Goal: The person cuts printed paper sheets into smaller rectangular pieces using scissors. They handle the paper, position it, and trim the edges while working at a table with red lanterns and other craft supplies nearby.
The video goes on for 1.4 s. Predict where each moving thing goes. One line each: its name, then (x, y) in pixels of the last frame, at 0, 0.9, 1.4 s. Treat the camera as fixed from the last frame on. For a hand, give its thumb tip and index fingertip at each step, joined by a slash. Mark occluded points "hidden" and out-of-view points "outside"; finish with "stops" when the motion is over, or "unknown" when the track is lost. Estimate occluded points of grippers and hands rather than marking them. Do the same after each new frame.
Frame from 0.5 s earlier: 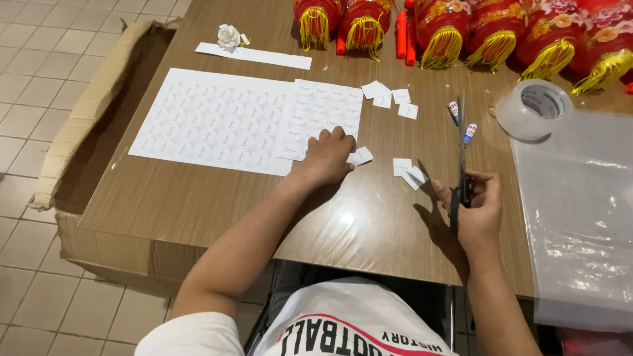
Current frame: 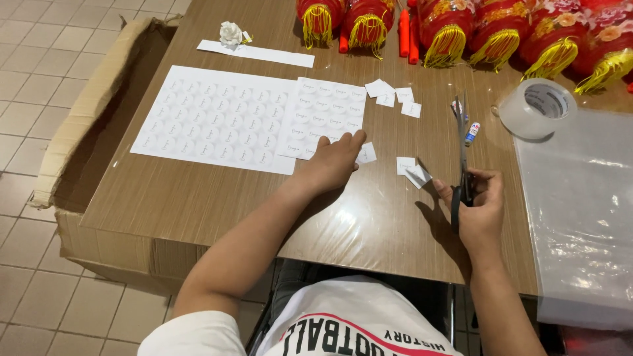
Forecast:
black-handled scissors: (463, 169) (432, 143) (404, 183)
printed paper strip: (362, 154) (374, 131) (382, 133)
left hand: (351, 167)/(361, 147) (364, 136)/(365, 132) (370, 130)/(368, 140)
right hand: (440, 181)/(472, 175) (409, 156)/(435, 142) (395, 207)/(407, 192)

